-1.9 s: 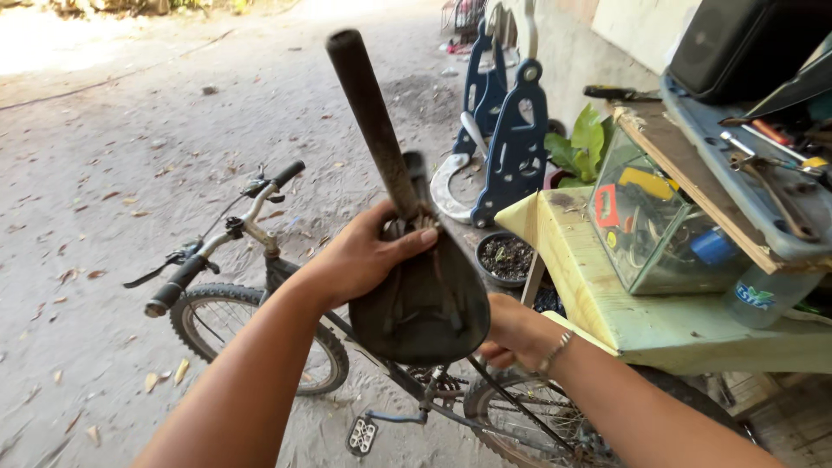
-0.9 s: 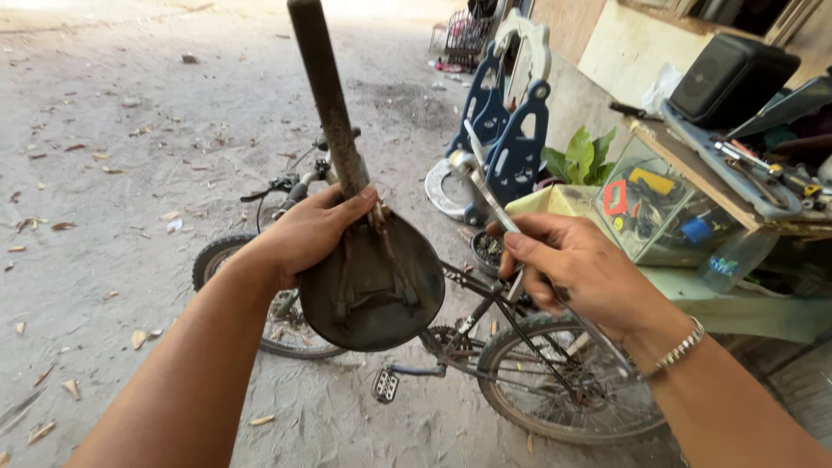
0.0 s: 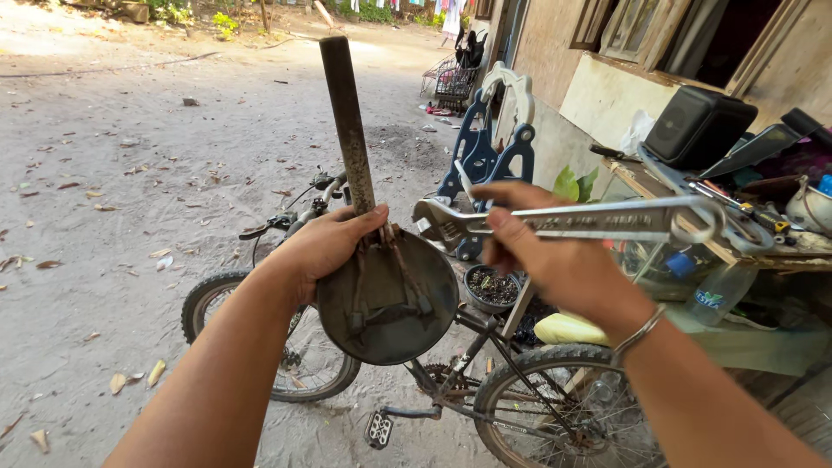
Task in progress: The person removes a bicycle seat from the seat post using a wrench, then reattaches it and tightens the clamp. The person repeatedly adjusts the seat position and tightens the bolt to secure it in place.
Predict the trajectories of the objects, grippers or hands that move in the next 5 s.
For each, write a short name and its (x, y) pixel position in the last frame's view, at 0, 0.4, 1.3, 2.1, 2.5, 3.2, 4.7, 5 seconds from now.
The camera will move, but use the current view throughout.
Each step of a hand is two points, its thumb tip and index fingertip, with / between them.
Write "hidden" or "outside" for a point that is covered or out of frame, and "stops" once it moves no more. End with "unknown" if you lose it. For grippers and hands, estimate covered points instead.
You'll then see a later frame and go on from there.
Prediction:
black bicycle seat with post: (386, 270) (394, 249) (405, 248) (419, 283) (402, 263) (398, 250) (418, 272) (420, 284)
silver adjustable wrench: (566, 221) (544, 245) (540, 192) (492, 116) (563, 155) (515, 274) (497, 120) (492, 138)
left hand: (384, 206)/(387, 224) (398, 182)/(401, 198) (408, 183)/(409, 201) (435, 222)/(431, 235) (406, 203)/(410, 221) (405, 183)/(409, 207) (432, 216)/(431, 228) (442, 241)/(433, 247)
right hand: (495, 215)/(477, 205) (471, 217)/(452, 206) (463, 185)/(457, 193) (451, 157)/(465, 194) (491, 149)/(478, 163) (454, 229)/(449, 214) (457, 160)/(460, 183) (459, 177)/(463, 198)

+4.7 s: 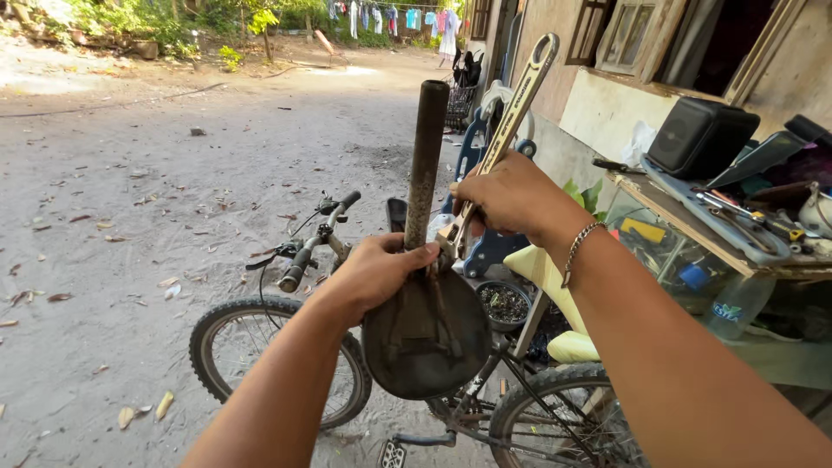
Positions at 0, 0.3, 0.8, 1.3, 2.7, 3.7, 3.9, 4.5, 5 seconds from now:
black bicycle seat with post: (424, 302) (426, 314) (409, 307) (405, 289) (435, 326) (411, 278) (412, 276) (412, 270) (415, 292)
silver adjustable wrench: (498, 147) (494, 164) (560, 253) (524, 313) (485, 164) (568, 311) (541, 320) (509, 334) (549, 288)
left hand: (436, 245)/(436, 255) (447, 269)/(438, 275) (403, 256)/(407, 272) (403, 228)/(410, 250) (451, 277)/(444, 286) (396, 223)/(407, 248) (407, 215)/(418, 237) (422, 204)/(424, 227) (433, 235)/(427, 246)
right hand: (460, 187)/(463, 210) (462, 204)/(466, 225) (486, 231)/(476, 233) (458, 276)/(455, 261) (465, 227)/(463, 240) (493, 251)/(481, 224) (470, 267)/(468, 237) (461, 277)/(464, 234) (467, 254)/(462, 242)

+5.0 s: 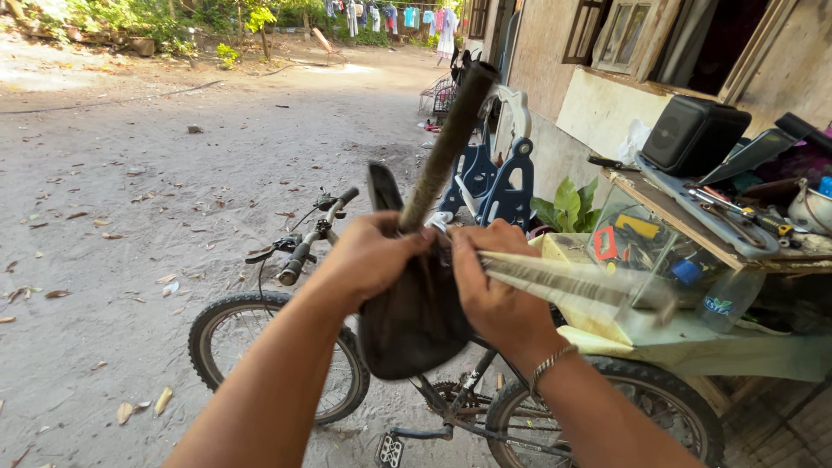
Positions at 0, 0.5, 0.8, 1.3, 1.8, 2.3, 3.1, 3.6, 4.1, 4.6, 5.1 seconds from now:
black bicycle seat with post: (411, 283) (430, 322) (426, 313) (413, 304) (409, 284) (412, 282) (440, 327) (425, 296) (407, 282) (410, 269) (414, 264)
silver adjustable wrench: (539, 274) (494, 163) (512, 159) (558, 195) (535, 336) (525, 331) (512, 171) (537, 151) (566, 180) (533, 300) (516, 310)
left hand: (427, 227)/(421, 238) (446, 269)/(439, 280) (441, 260)/(437, 267) (433, 257)/(427, 267) (410, 223)/(417, 245) (421, 220)/(423, 239) (465, 282)/(451, 283) (453, 258)/(446, 260) (432, 292)/(430, 273) (402, 206)/(411, 224) (415, 201)/(423, 220)
right hand: (460, 244)/(455, 232) (455, 222)/(457, 242) (459, 200)/(468, 223) (504, 190)/(495, 220) (465, 279)/(464, 258) (460, 282)/(462, 257) (478, 217)/(471, 236) (490, 180)/(484, 209) (528, 177)/(519, 203) (463, 256)/(464, 233) (460, 264)/(463, 236)

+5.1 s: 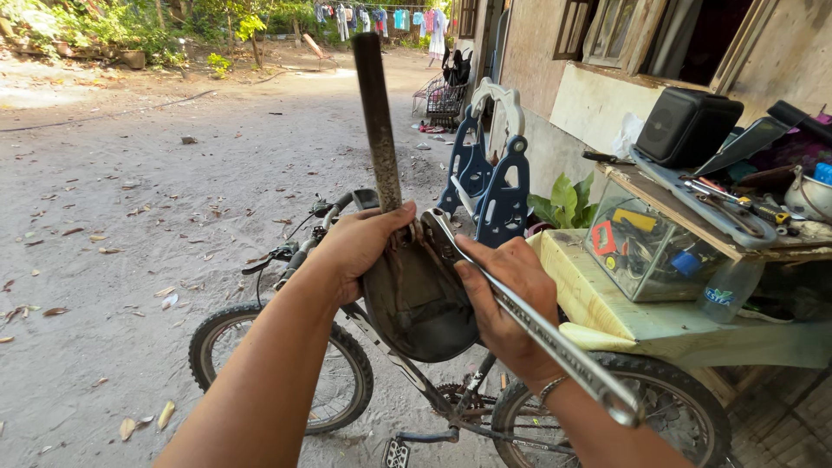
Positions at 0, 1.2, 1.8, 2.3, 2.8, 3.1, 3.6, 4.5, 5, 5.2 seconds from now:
black bicycle seat with post: (412, 266) (421, 299) (406, 281) (410, 280) (419, 295) (416, 301) (412, 289) (395, 278) (403, 274) (403, 268)
silver adjustable wrench: (517, 309) (539, 180) (528, 297) (531, 310) (535, 185) (505, 144) (537, 178) (546, 286) (532, 305) (510, 321)
left hand: (411, 202)/(420, 222) (434, 247)/(431, 256) (399, 217)/(409, 234) (415, 219)/(417, 234) (431, 248)/(428, 247) (435, 264)/(429, 252) (438, 263)/(429, 243) (381, 218)/(392, 229) (399, 207)/(408, 221) (404, 203)/(410, 218)
right hand: (459, 264)/(460, 236) (475, 192)/(477, 215) (453, 259)/(454, 237) (460, 265)/(459, 241) (463, 208)/(465, 222) (458, 207)/(451, 214) (472, 217)/(471, 208) (465, 249)/(465, 229) (462, 256)/(460, 236) (455, 269)/(454, 240)

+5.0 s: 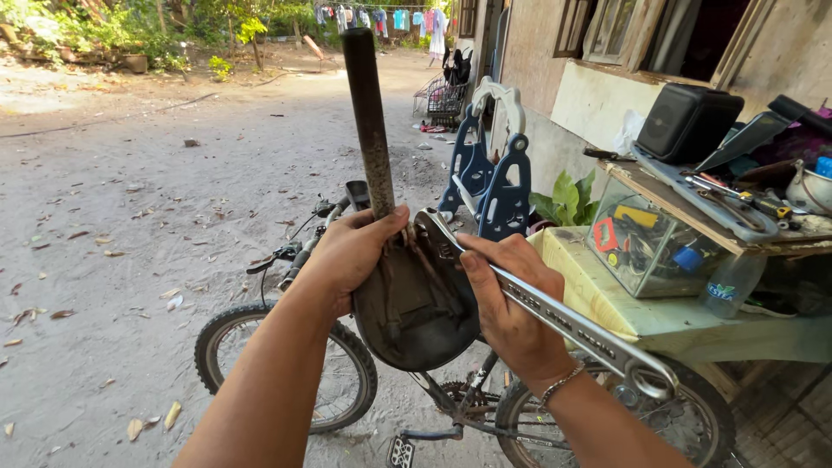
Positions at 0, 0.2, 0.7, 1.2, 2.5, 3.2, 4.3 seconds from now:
black bicycle seat with post: (408, 273) (408, 267) (406, 277) (418, 280) (417, 297) (450, 313) (426, 308)
silver adjustable wrench: (536, 303) (514, 319) (502, 341) (534, 284) (502, 248) (463, 153) (475, 165)
left hand: (404, 207)/(412, 220) (409, 203)/(415, 218) (415, 212)/(417, 228) (413, 217)/(417, 227) (414, 286)/(404, 249) (431, 293)/(413, 253) (414, 300)/(412, 261)
right hand: (467, 255)/(464, 234) (460, 267)/(459, 238) (453, 284)/(454, 243) (467, 238)/(453, 227) (484, 197)/(469, 248) (438, 125)/(450, 153) (459, 125)/(462, 152)

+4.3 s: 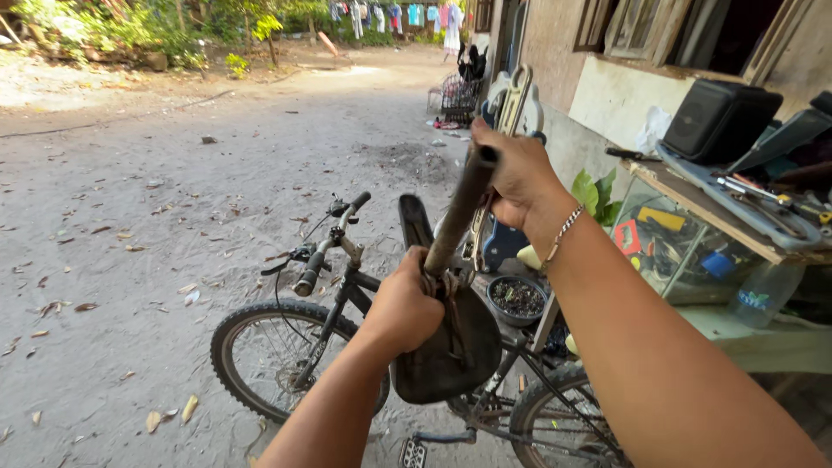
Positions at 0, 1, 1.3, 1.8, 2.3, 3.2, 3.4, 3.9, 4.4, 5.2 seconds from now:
black bicycle seat with post: (445, 309) (406, 277) (431, 249) (480, 266) (427, 268) (439, 262) (440, 263) (456, 279) (455, 272) (432, 288)
silver adjustable wrench: (497, 162) (619, 200) (521, 294) (565, 279) (670, 213) (586, 252) (581, 262) (542, 159) (529, 140) (530, 171)
left hand: (433, 302)/(430, 261) (395, 268)/(386, 233) (416, 238)/(393, 220) (445, 316)/(442, 285) (451, 293)/(441, 301) (469, 270)/(467, 284) (473, 274)/(469, 284) (492, 285)/(487, 300) (491, 283)/(486, 299) (465, 309)/(455, 310)
right hand: (480, 121)/(483, 149) (618, 151)/(615, 166) (494, 245)/(494, 254) (544, 218)/(525, 236) (698, 168)/(669, 212) (605, 206)/(585, 252) (589, 215)/(566, 261) (552, 83)/(540, 134) (523, 71)/(525, 114) (530, 115)/(531, 146)

